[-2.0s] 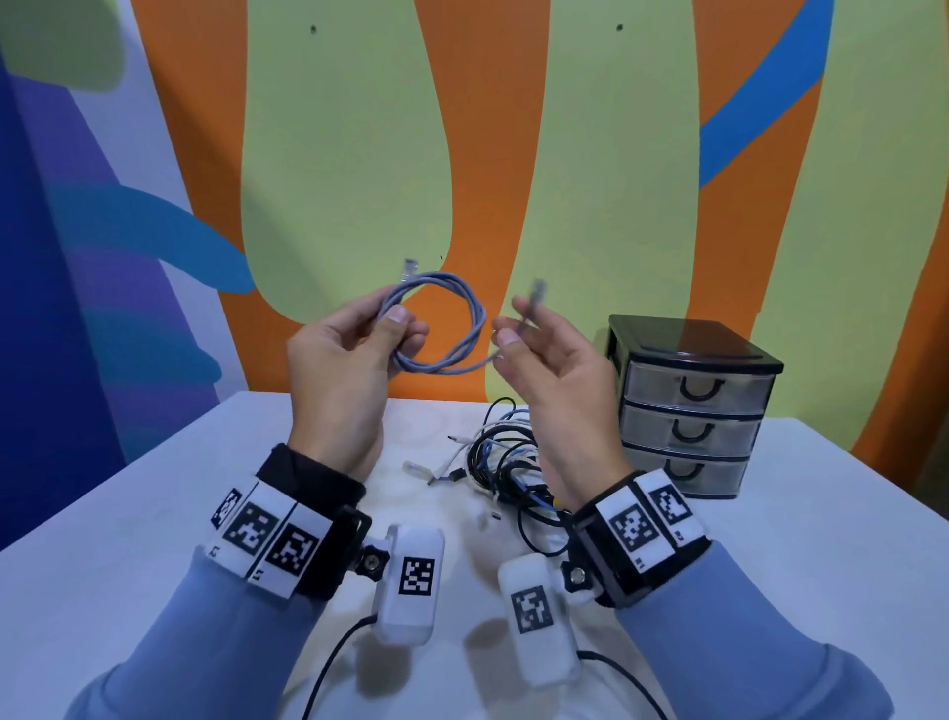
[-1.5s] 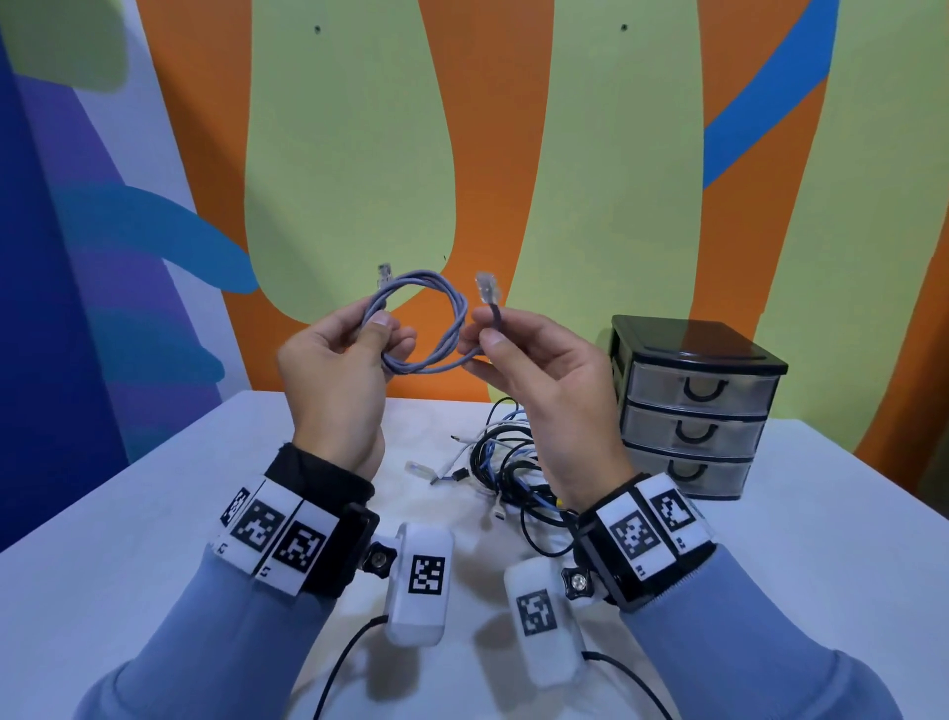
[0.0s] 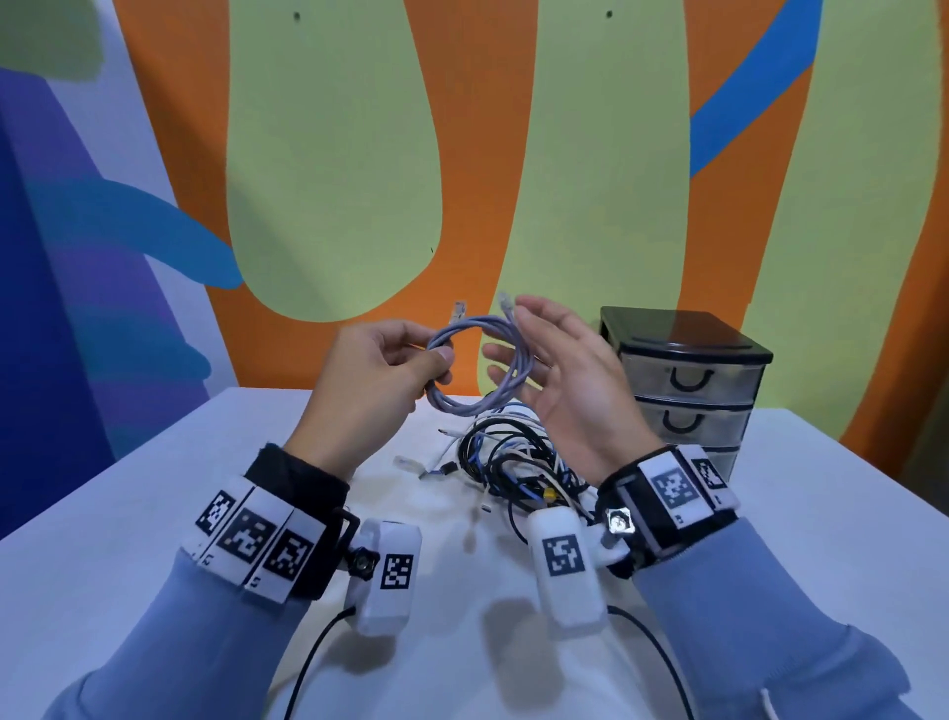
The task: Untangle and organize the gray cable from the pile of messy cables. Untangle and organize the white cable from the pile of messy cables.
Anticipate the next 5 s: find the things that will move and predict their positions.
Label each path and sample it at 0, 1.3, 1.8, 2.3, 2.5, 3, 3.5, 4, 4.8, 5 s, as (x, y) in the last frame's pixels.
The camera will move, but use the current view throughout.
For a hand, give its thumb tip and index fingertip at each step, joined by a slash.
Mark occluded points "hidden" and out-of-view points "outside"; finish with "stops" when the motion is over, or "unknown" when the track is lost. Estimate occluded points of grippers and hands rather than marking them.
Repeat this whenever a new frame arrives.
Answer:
gray coiled network cable: (479, 365) hidden hidden hidden hidden (356, 422) stops
white USB cable: (449, 450) hidden (471, 387) (452, 402) (458, 399) (463, 413) (429, 390) (414, 402) (419, 415) (405, 417)
tangled pile of cables: (510, 463) (512, 442) (501, 459) (490, 472) (481, 476) (474, 470) (456, 469) (452, 488) (458, 493) (468, 483)
left hand: (443, 351)/(448, 351) (484, 378)/(461, 397) (441, 348)/(452, 368) (432, 362)/(436, 368) (425, 360)/(440, 361) (338, 332)/(367, 330) (374, 311)/(400, 304) (351, 312)/(376, 310) (362, 330)/(389, 334) (371, 342)/(396, 358)
right hand: (522, 317)/(515, 308) (502, 389)/(492, 395) (485, 449)/(494, 387) (497, 418)/(497, 401) (471, 434)/(473, 419) (570, 354)/(567, 359) (475, 424)/(482, 383) (467, 448)/(465, 451) (471, 465)/(473, 464) (492, 432)/(491, 433)

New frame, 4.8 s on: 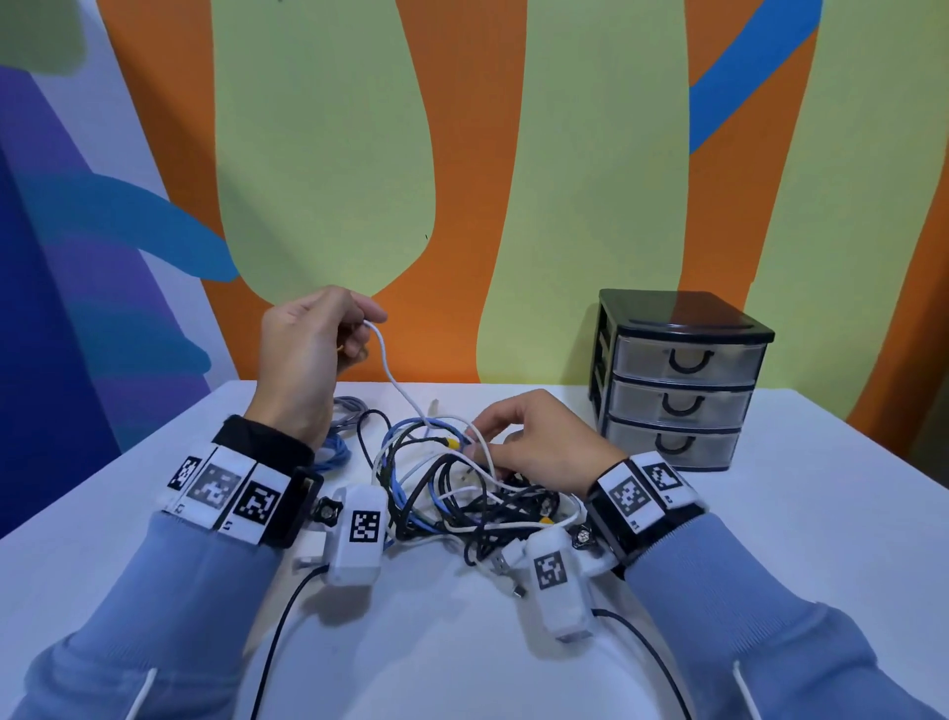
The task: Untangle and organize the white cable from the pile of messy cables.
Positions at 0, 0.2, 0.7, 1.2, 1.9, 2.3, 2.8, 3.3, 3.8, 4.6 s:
white USB cable: (412, 404) (399, 406) (497, 357) (458, 343) (422, 412) (469, 418) (488, 438) (467, 413) (423, 452) (486, 344)
tangled pile of cables: (452, 481) (462, 470) (491, 448) (472, 473) (459, 450) (459, 455) (477, 449) (461, 436) (466, 442) (487, 432)
left hand: (352, 319)/(379, 323) (362, 331)/(388, 346) (483, 365)/(479, 364) (401, 280)/(419, 303) (391, 281)/(405, 311) (444, 361)/(438, 381) (473, 402)/(466, 405) (436, 343)/(429, 351) (466, 357)/(479, 336) (483, 362)/(473, 372)
right hand: (467, 452)/(469, 451) (488, 419)/(488, 420) (508, 357)/(509, 365) (470, 401)/(470, 421) (491, 428)/(476, 399) (506, 411)/(470, 399) (499, 441)/(470, 377) (502, 389)/(483, 350) (487, 412)/(471, 364) (486, 346)/(472, 336)

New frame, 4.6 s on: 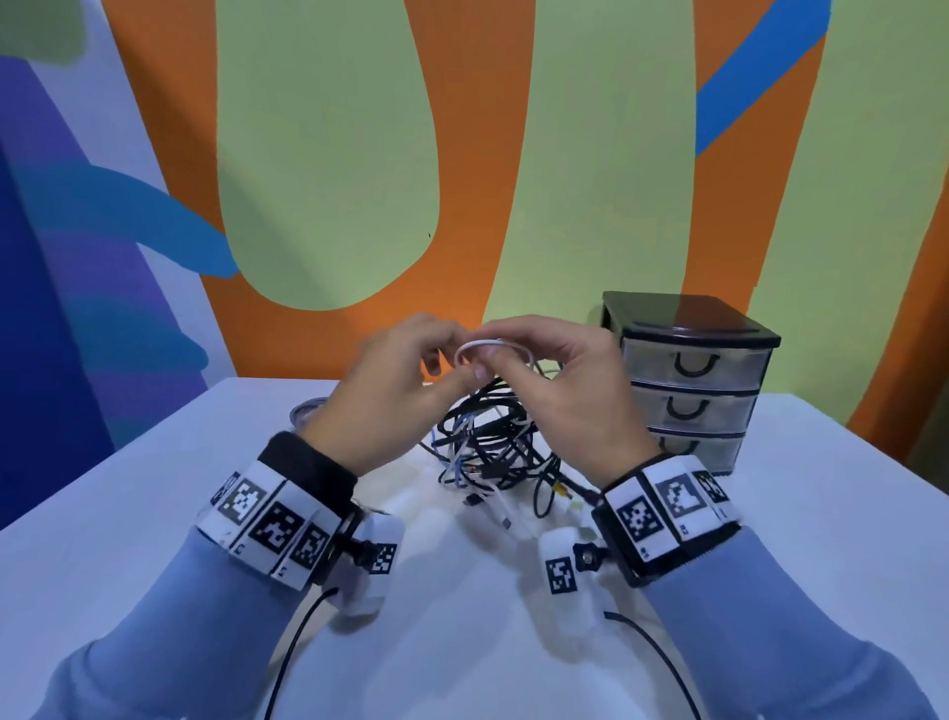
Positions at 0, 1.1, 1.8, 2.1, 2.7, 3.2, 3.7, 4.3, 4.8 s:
white USB cable: (492, 344) (436, 372) (464, 417) (466, 399) (454, 397) (435, 394) (434, 300) (460, 468) (430, 507)
tangled pile of cables: (492, 434) (503, 425) (514, 438) (498, 433) (506, 440) (503, 426) (497, 435) stops
left hand: (489, 363)/(478, 372) (394, 339)/(383, 242) (459, 438)/(470, 447) (424, 352)/(424, 367) (399, 326)/(398, 335) (494, 324)/(484, 351) (337, 197)/(359, 229) (506, 358)/(515, 249) (486, 381)/(483, 366)
right hand: (492, 346)/(478, 336) (514, 357)/(512, 358) (522, 352)/(519, 345) (533, 342)/(517, 328) (520, 343)/(509, 332) (526, 390)/(516, 341) (532, 420)/(480, 382) (500, 389)/(500, 379) (494, 388)/(502, 385)

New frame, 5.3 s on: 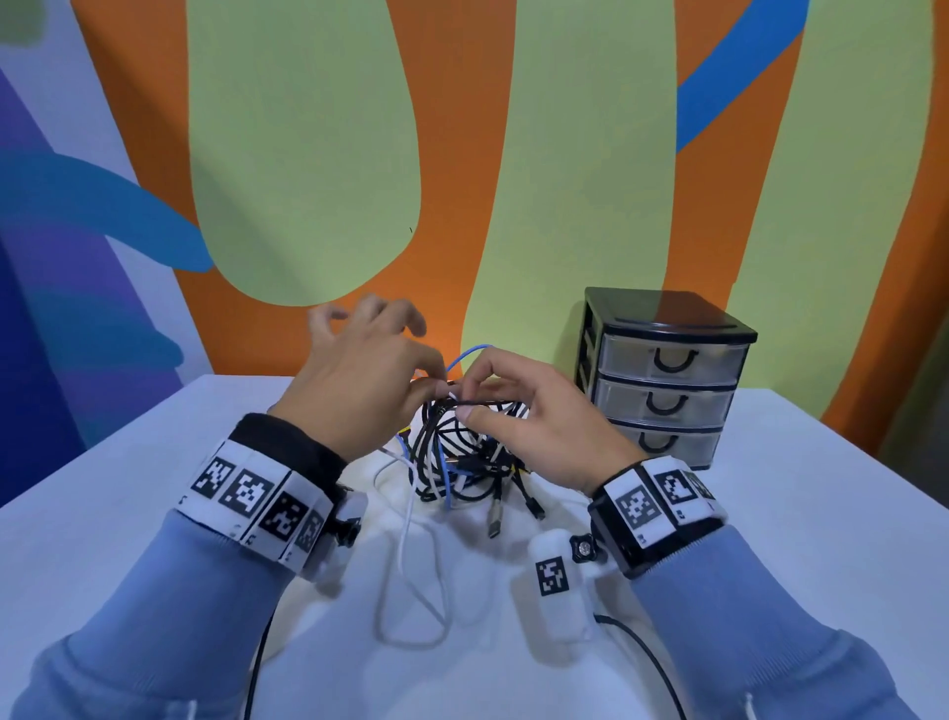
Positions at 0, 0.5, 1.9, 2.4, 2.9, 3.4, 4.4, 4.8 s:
white USB cable: (406, 520) (401, 239) (493, 318) (557, 384) (454, 319) (512, 363) (481, 377) (500, 362)
tangled pile of cables: (466, 442) (446, 437) (477, 449) stops
left hand: (448, 385)/(439, 386) (341, 219)/(347, 243) (464, 313)/(475, 319) (544, 447)/(530, 464) (408, 281)/(407, 306) (541, 374)/(529, 409) (473, 340)/(495, 321) (491, 376)/(498, 309)
right hand: (462, 412)/(475, 408) (478, 467)/(477, 464) (514, 305)/(509, 344) (577, 303)/(571, 276) (496, 335)/(455, 359) (527, 330)/(500, 326) (506, 313)/(515, 350) (523, 308)/(512, 346)

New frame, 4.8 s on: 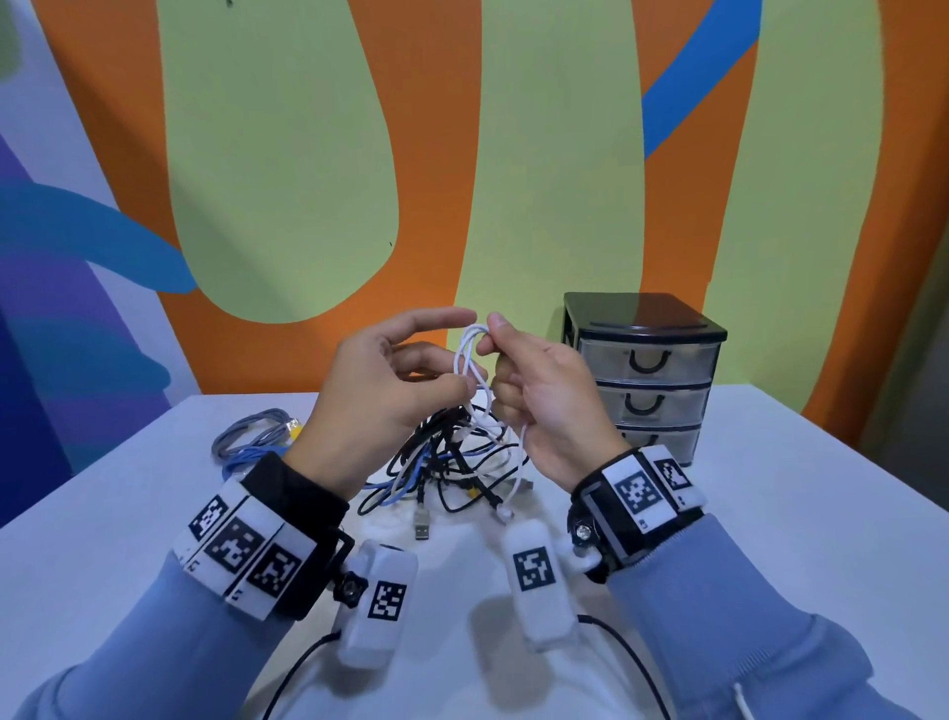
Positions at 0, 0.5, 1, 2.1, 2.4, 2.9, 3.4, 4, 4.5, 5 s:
white USB cable: (474, 371) (485, 358) (498, 334) (508, 334) (545, 323) (481, 347) (459, 357) (457, 354) (481, 361) (469, 370)
left hand: (467, 386)/(471, 320) (427, 311)/(429, 306) (441, 345)/(446, 341) (494, 403)/(487, 363) (526, 458)/(525, 428) (446, 351)/(459, 331) (450, 370)/(436, 322) (395, 336)/(415, 333) (450, 346)/(452, 316) (451, 366)/(428, 335)
right hand: (495, 318)/(485, 356) (515, 318)/(522, 371) (541, 282)/(535, 320) (555, 290)/(542, 327) (588, 278)/(573, 312) (516, 296)/(516, 338) (486, 315)/(470, 333) (500, 316)/(476, 317) (510, 315)/(488, 325) (497, 311)/(470, 327)

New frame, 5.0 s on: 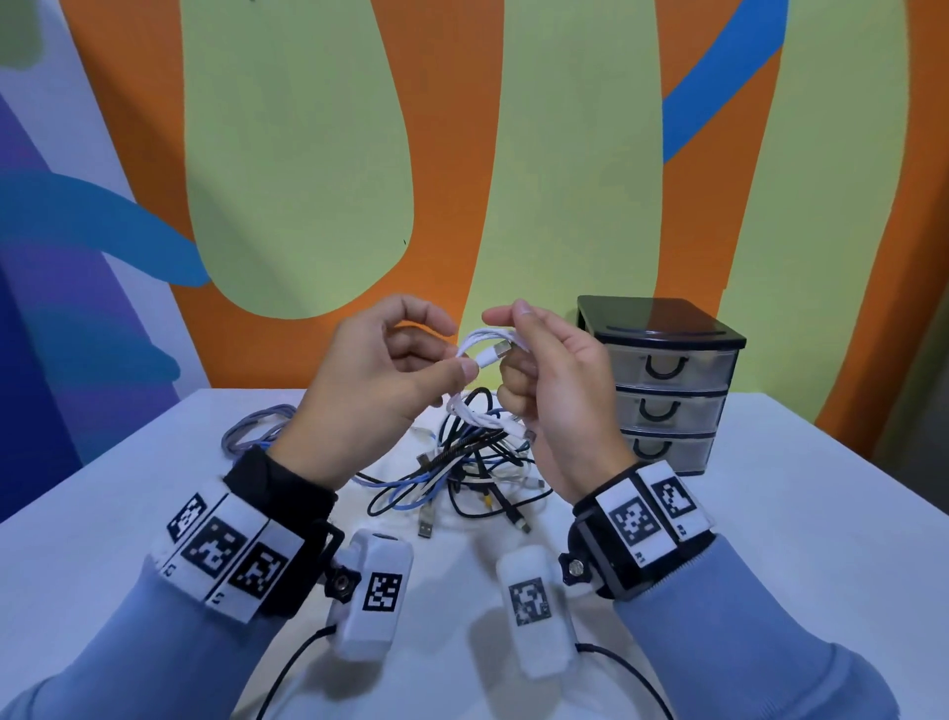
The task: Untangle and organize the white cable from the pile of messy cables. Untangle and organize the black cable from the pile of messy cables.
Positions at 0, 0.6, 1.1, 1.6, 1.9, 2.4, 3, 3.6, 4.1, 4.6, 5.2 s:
white USB cable: (486, 371) (459, 373) (465, 377) (442, 344) (421, 327) (261, 372) (302, 427) stops
tangled pile of cables: (467, 459) (467, 459) (467, 459) (467, 459) (467, 459) (471, 469) (500, 452) (526, 409) (504, 406) (482, 456) (495, 420)
left hand: (468, 367)/(446, 335) (440, 333)/(456, 342) (430, 323)/(437, 319) (419, 326)/(408, 315) (394, 307)/(376, 294) (261, 356)/(258, 351) (301, 401)/(308, 392) (430, 344)/(435, 376) (417, 333)/(433, 364) (487, 408)/(469, 410) (500, 400)/(475, 438)
right hand: (516, 312)/(489, 328) (474, 332)/(472, 344) (482, 338)/(479, 351) (468, 366)/(481, 373) (458, 355)/(477, 351) (462, 480)/(473, 462) (487, 435)/(507, 442) (529, 369)/(525, 371) (532, 359)/(522, 376) (475, 413)/(494, 385) (512, 371)/(530, 365)

